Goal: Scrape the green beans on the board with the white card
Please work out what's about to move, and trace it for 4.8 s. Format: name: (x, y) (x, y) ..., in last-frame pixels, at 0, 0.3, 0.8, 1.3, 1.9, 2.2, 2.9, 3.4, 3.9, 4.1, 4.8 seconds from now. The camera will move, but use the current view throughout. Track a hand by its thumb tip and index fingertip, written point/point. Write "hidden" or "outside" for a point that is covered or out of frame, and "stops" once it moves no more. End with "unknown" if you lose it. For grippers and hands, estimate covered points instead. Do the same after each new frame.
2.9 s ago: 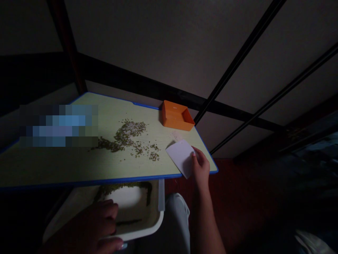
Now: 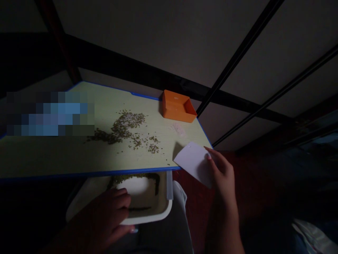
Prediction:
white plastic card: (194, 162) (192, 167) (189, 165) (180, 164) (185, 157) (178, 155) (175, 142) (161, 141) (153, 139) (154, 138) (176, 157)
left hand: (125, 224)/(122, 227) (128, 222)/(123, 226) (128, 222)/(122, 227) (128, 225)/(121, 227) (127, 226)/(119, 227) (127, 225)/(120, 227) (127, 228)/(118, 228) (126, 228)/(118, 228) (126, 228)/(118, 229) (124, 229)/(116, 230) (125, 228)/(118, 228)
right hand: (207, 155)/(204, 149) (205, 164)/(203, 156) (203, 161)/(200, 153) (194, 157)/(191, 150) (198, 152)/(196, 147) (191, 150)/(189, 144) (186, 141)/(186, 133) (172, 142)/(173, 133) (165, 138)/(165, 130) (166, 137)/(166, 129) (191, 161)/(190, 157)

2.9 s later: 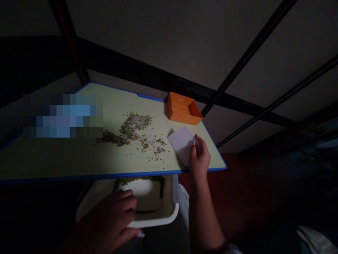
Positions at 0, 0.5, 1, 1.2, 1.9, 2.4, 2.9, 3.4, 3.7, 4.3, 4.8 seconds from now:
white plastic card: (182, 145) (169, 143) (161, 141) (162, 140) (185, 160) (183, 162) (180, 167) (179, 170) (178, 174) (172, 178) (172, 181)
left hand: (135, 231)/(127, 231) (135, 231)/(127, 231) (134, 231)/(127, 232) (133, 233)/(125, 233) (134, 231)/(127, 231) (134, 232)/(126, 231) (135, 232)/(125, 232) (134, 233)/(127, 231) (132, 235)/(126, 231) (130, 237)/(126, 230) (128, 238)/(128, 226)
right hand: (194, 144)/(194, 136) (180, 145)/(181, 136) (173, 141)/(173, 132) (175, 140)/(174, 132) (201, 164)/(200, 160) (199, 165)/(196, 161) (197, 170)/(193, 166) (197, 173)/(193, 170) (198, 179)/(194, 178) (190, 188)/(182, 185) (191, 200)/(181, 193)

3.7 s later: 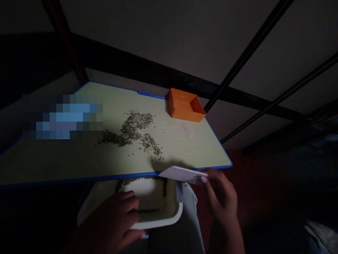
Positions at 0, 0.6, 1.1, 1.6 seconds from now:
white plastic card: (183, 174) (177, 179) (177, 182) (176, 177)
left hand: (139, 235)/(132, 231) (136, 236)/(132, 230) (135, 237)/(134, 226) (136, 237)/(132, 224)
right hand: (204, 179)/(200, 178) (196, 188)/(187, 185) (197, 201)/(187, 194) (187, 194)/(175, 186)

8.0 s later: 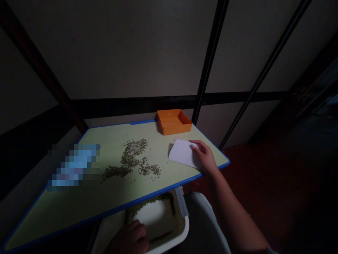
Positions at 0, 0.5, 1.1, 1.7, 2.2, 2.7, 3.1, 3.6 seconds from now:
white plastic card: (184, 153) (184, 155) (180, 161) (180, 166) (178, 173) (185, 164) (175, 195) (173, 188)
right hand: (192, 146)/(190, 142) (191, 147)/(189, 145) (186, 152)/(185, 149) (186, 155)/(185, 153) (183, 161)/(180, 158) (198, 161)/(202, 167) (192, 203)/(186, 201) (188, 200)/(181, 199)

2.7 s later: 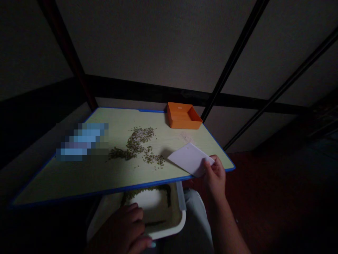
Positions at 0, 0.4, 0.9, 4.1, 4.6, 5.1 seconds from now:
white plastic card: (190, 159) (178, 187) (176, 180) (172, 186) (169, 174) (183, 165)
right hand: (205, 159)/(207, 166) (193, 198)/(188, 196) (189, 195)/(183, 192) (188, 196)/(181, 191) (183, 185)/(176, 182) (197, 177)/(191, 172)

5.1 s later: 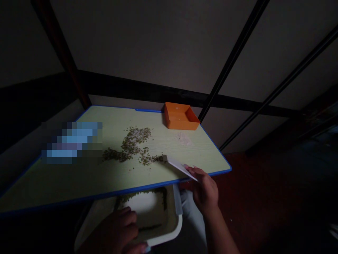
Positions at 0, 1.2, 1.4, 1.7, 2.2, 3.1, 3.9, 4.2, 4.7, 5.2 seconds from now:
white plastic card: (181, 168) (176, 176) (182, 171) (181, 163) (184, 167) (184, 167) (181, 163) (180, 163) (181, 168) (185, 172)
right hand: (194, 180)/(188, 175) (190, 189)/(184, 184) (194, 182)/(188, 176) (193, 170)/(185, 165) (196, 175)/(190, 172) (195, 175)/(188, 171) (191, 171)/(185, 166) (190, 171)/(183, 166) (192, 176)/(185, 171) (197, 181)/(190, 176)

